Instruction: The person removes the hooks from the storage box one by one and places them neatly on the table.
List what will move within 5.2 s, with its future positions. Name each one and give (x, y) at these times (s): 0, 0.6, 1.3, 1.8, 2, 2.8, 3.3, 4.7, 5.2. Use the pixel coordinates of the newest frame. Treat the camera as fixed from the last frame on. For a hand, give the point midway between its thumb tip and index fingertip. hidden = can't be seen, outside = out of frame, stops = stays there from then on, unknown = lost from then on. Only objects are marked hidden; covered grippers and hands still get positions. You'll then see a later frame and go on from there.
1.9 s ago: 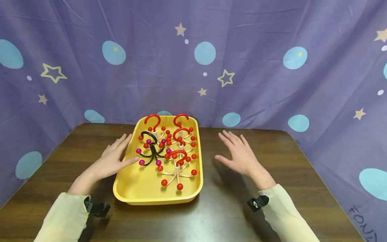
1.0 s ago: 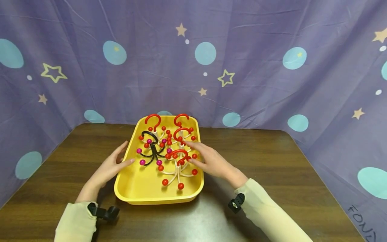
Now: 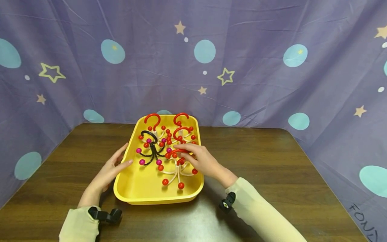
white multi-prong hanger with red hook and ball tips: (178, 167) (178, 168) (180, 159) (187, 151) (191, 148) (216, 139) (224, 137) stops
right hand: (172, 151) (170, 150) (175, 140) (182, 130) (187, 127) (212, 118) (221, 118) (224, 119) (224, 118)

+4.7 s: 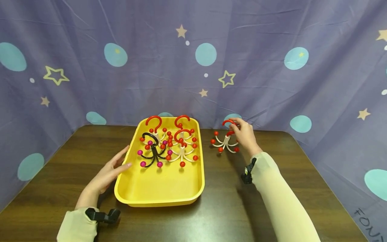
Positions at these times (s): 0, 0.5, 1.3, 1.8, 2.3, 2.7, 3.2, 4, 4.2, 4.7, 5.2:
right hand: (225, 121) (225, 121) (211, 117) (197, 120) (183, 128) (175, 131) (171, 132) (171, 136) (170, 137) (170, 135) (172, 130)

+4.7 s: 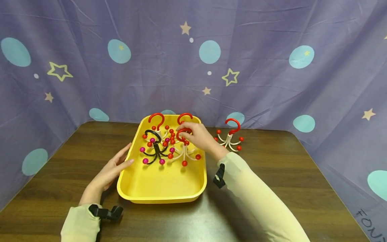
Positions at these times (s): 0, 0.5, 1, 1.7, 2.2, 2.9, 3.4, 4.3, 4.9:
white multi-prong hanger with red hook and ball tips: (184, 147) (186, 144) (189, 141) (204, 139) (213, 139) (222, 143) (226, 146) (228, 151) (227, 151)
right hand: (173, 133) (174, 128) (180, 124) (195, 120) (206, 121) (216, 125) (219, 127) (220, 134) (221, 133)

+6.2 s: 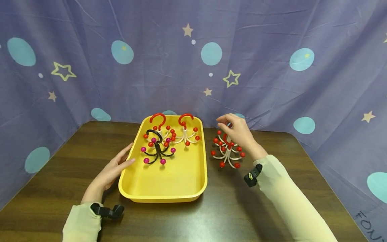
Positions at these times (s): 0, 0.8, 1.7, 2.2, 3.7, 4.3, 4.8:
black multi-prong hanger with magenta ball tips: (158, 148) (158, 148) (158, 148) (158, 148) (162, 146) (174, 143) (186, 137)
right hand: (213, 123) (179, 124) (153, 130) (146, 132) (153, 128) (166, 124) (179, 117)

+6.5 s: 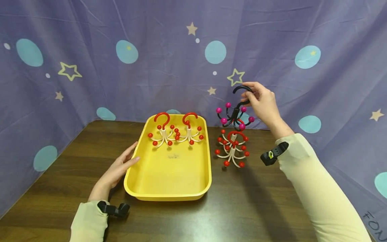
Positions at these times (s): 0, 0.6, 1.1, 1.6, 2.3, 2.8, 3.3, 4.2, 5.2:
black multi-prong hanger with magenta ball tips: (236, 112) (250, 115) (260, 119) (261, 125) (259, 132) (254, 136) stops
right hand: (239, 88) (255, 91) (264, 95) (265, 104) (260, 114) (255, 120) (255, 121) (251, 114) (220, 103)

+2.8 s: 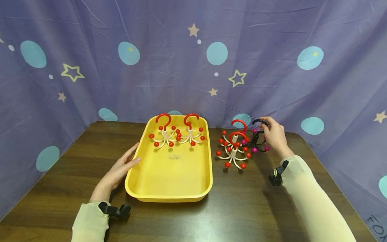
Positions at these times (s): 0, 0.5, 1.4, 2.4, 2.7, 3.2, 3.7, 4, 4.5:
right hand: (256, 121) (257, 123) (253, 116) (221, 104) (210, 105) (194, 108) (186, 114) (184, 115) (183, 117)

